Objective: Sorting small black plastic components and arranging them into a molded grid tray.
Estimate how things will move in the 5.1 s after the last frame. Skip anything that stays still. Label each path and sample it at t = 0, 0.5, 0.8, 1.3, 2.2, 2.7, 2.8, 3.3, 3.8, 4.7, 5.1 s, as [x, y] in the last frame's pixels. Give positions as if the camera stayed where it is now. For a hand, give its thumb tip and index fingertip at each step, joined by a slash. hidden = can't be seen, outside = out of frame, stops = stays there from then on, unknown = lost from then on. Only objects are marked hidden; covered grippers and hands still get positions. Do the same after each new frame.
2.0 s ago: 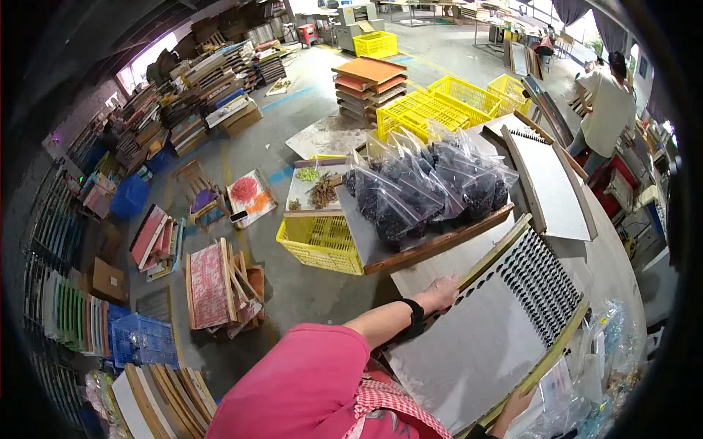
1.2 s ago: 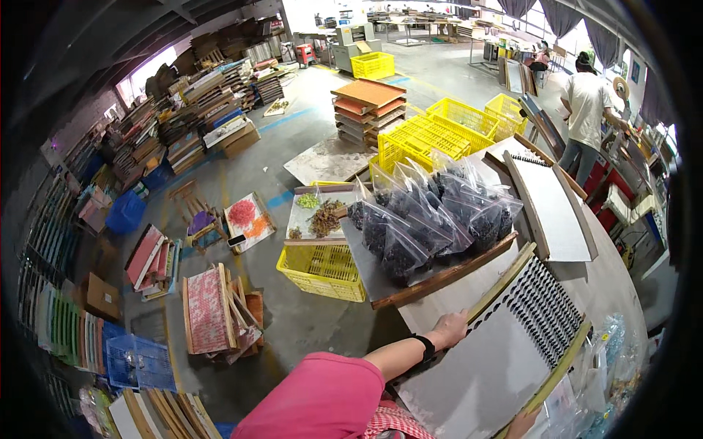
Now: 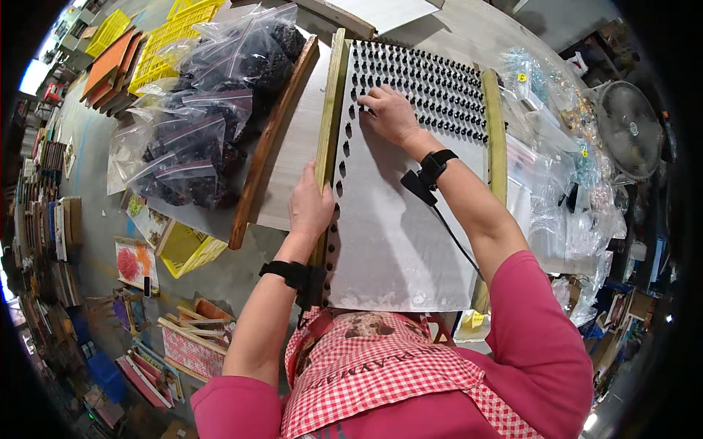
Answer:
white tray with yellow-green wooden rails: [409, 170] [410, 165] [408, 162] [408, 160] [409, 158] [406, 155] [406, 157] stops
bunch of small black plastic components: [423, 93] [424, 88] [421, 87] [421, 89] [423, 93] [415, 97] [414, 101] [411, 99] [418, 104] [423, 105] [421, 112]
left hand: [324, 186]/[311, 162] [326, 188]/[313, 162] [322, 190]/[310, 164] [326, 192]/[312, 166] [326, 195]/[315, 168] [326, 196]/[314, 169] [326, 199]/[314, 172] [323, 196]/[311, 170] stops
right hand: [365, 115]/[361, 102] [370, 97]/[370, 88] [388, 105]/[386, 96] [383, 89]/[379, 84] [367, 58]/[367, 50] [365, 47]/[367, 36] [365, 49]/[364, 40] [380, 62]/[380, 53] [411, 97]/[407, 93] [402, 94]/[398, 90] [425, 91]/[419, 82]

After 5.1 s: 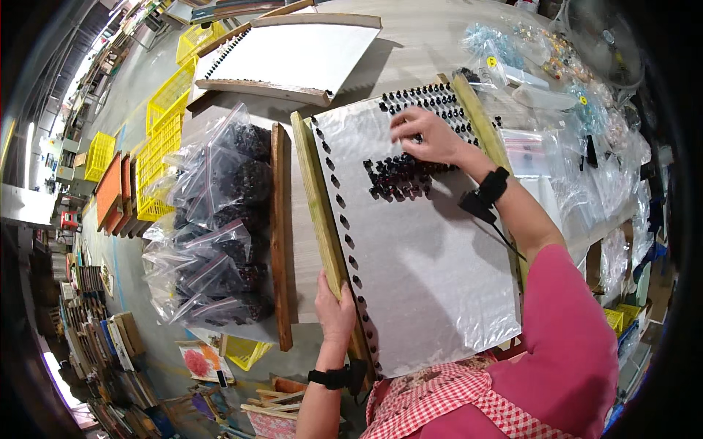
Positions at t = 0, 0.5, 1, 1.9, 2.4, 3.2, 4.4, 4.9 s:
white tray with yellow-green wooden rails: [413, 219] [415, 225] [418, 229] [427, 235] [426, 232] [421, 224] [423, 269] [418, 263]
left hand: [342, 285]/[326, 269] [341, 287]/[324, 272] [337, 284]/[322, 268] [337, 280]/[325, 267] [337, 280]/[320, 262] [337, 281]/[318, 265] [339, 344]/[331, 326] [358, 347]/[345, 329]
right hand: [402, 141]/[393, 133] [391, 118]/[384, 109] [397, 137]/[392, 134] [446, 171]/[453, 147] [449, 157]/[457, 136] [437, 129]/[444, 109] [419, 340]/[401, 341] [403, 371]/[385, 375]

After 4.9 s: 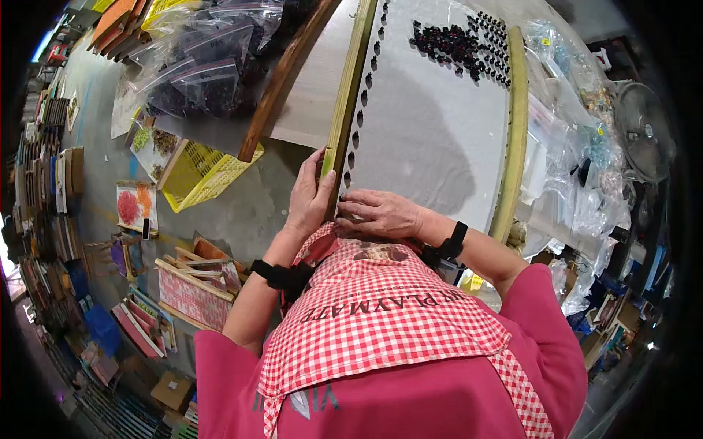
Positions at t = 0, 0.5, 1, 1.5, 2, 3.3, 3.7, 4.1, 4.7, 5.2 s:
white tray with yellow-green wooden rails: [431, 110] [436, 110] [435, 107] [438, 102] [437, 101] [433, 97] [429, 95] [423, 94] [425, 95] [434, 104]
left hand: [331, 172]/[323, 150] [334, 182]/[322, 149] [339, 193]/[324, 146] [337, 194]/[323, 146] [336, 195]/[322, 148] [338, 203]/[321, 159] [339, 206]/[320, 163] [335, 211]/[316, 166] [331, 206]/[312, 162] [328, 197]/[312, 150]
right hand: [361, 227]/[342, 222] [357, 229]/[350, 219] [354, 175]/[348, 160] [356, 132]/[359, 110] [365, 95]/[367, 77] [376, 33]/[375, 24] [387, 11]/[386, 5] outside [367, 22]/[371, 17] [354, 104]/[356, 86]

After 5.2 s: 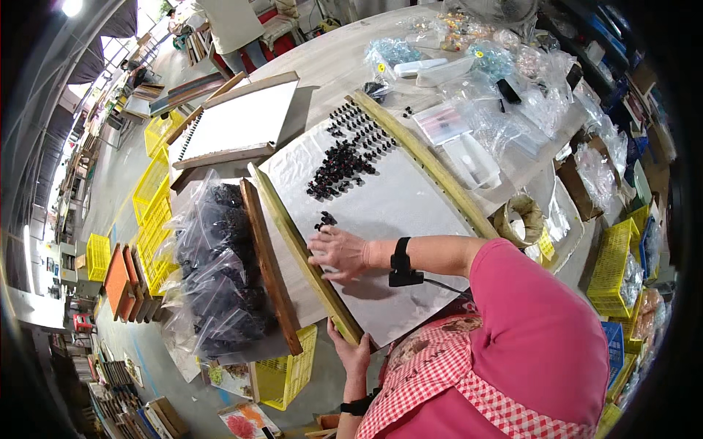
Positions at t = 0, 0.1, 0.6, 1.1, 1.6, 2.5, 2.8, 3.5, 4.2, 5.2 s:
left hand: [367, 335]/[331, 317] [366, 333]/[330, 316] [357, 342]/[318, 327] [345, 346]/[316, 339] [350, 351]/[324, 344] [356, 345]/[331, 336] [359, 344]/[334, 334] [374, 342]/[351, 332] [377, 344]/[353, 334] [366, 342]/[340, 328]
right hand: [326, 270]/[317, 259] [335, 278]/[326, 271] [321, 242]/[320, 240] [420, 117]/[410, 107] [409, 117]/[403, 114] [403, 113]/[399, 109] [411, 113]/[408, 112] [285, 129]/[281, 122] [278, 136]/[279, 132] [331, 221]/[322, 219]

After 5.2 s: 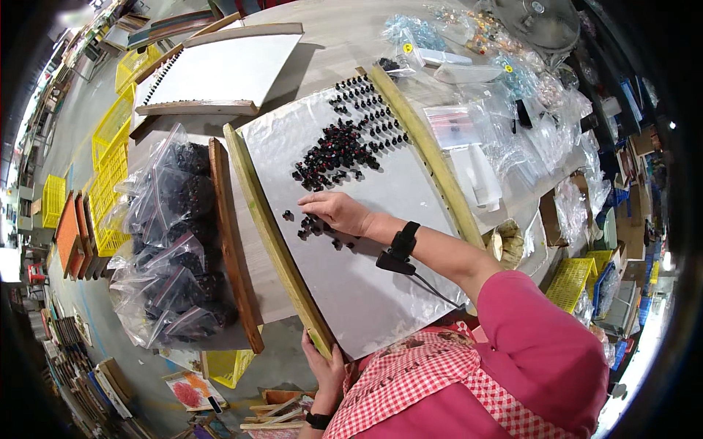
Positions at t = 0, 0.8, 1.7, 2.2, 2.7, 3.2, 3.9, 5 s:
white tray with yellow-green wooden rails: [351, 215] [350, 217] [350, 217] [351, 213] [355, 215] [355, 210] [359, 204] [362, 203]
left hand: [334, 347]/[307, 330] [331, 347]/[304, 330] [331, 348]/[305, 330] [334, 346]/[308, 330] [335, 347]/[310, 331] [333, 345]/[307, 327] [338, 339]/[311, 320] [150, 263]/[132, 217]
right hand: [312, 214]/[303, 210] [391, 161]/[386, 140] [364, 117]/[367, 99] [356, 104]/[358, 90] [347, 101]/[348, 88] [333, 230]/[312, 211] [308, 218]/[297, 210] [330, 219]/[316, 209]

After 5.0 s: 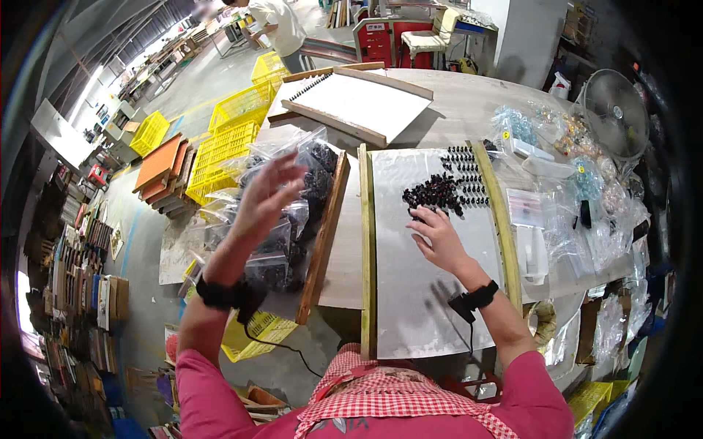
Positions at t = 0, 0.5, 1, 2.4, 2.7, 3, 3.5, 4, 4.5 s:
white tray with brown wooden rails: [359, 104] [359, 104] [365, 107] [393, 257] [400, 319] [389, 306] [405, 297] [384, 294] [369, 323]
left hand: [300, 187]/[297, 157] [342, 118]/[335, 120] [351, 127]/[349, 131] [295, 274]/[293, 267] [307, 330]/[313, 326] [255, 313]/[265, 292] [327, 367]/[341, 363] [337, 347]/[334, 338] [318, 385]/[322, 382]
right hand: [418, 237]/[411, 225] [429, 292]/[424, 280] [410, 310]/[406, 300] [501, 249]/[491, 247] [489, 327]/[485, 327] [473, 347]/[470, 346] [417, 330]/[408, 320] [417, 329]/[409, 325] [452, 343]/[442, 339]

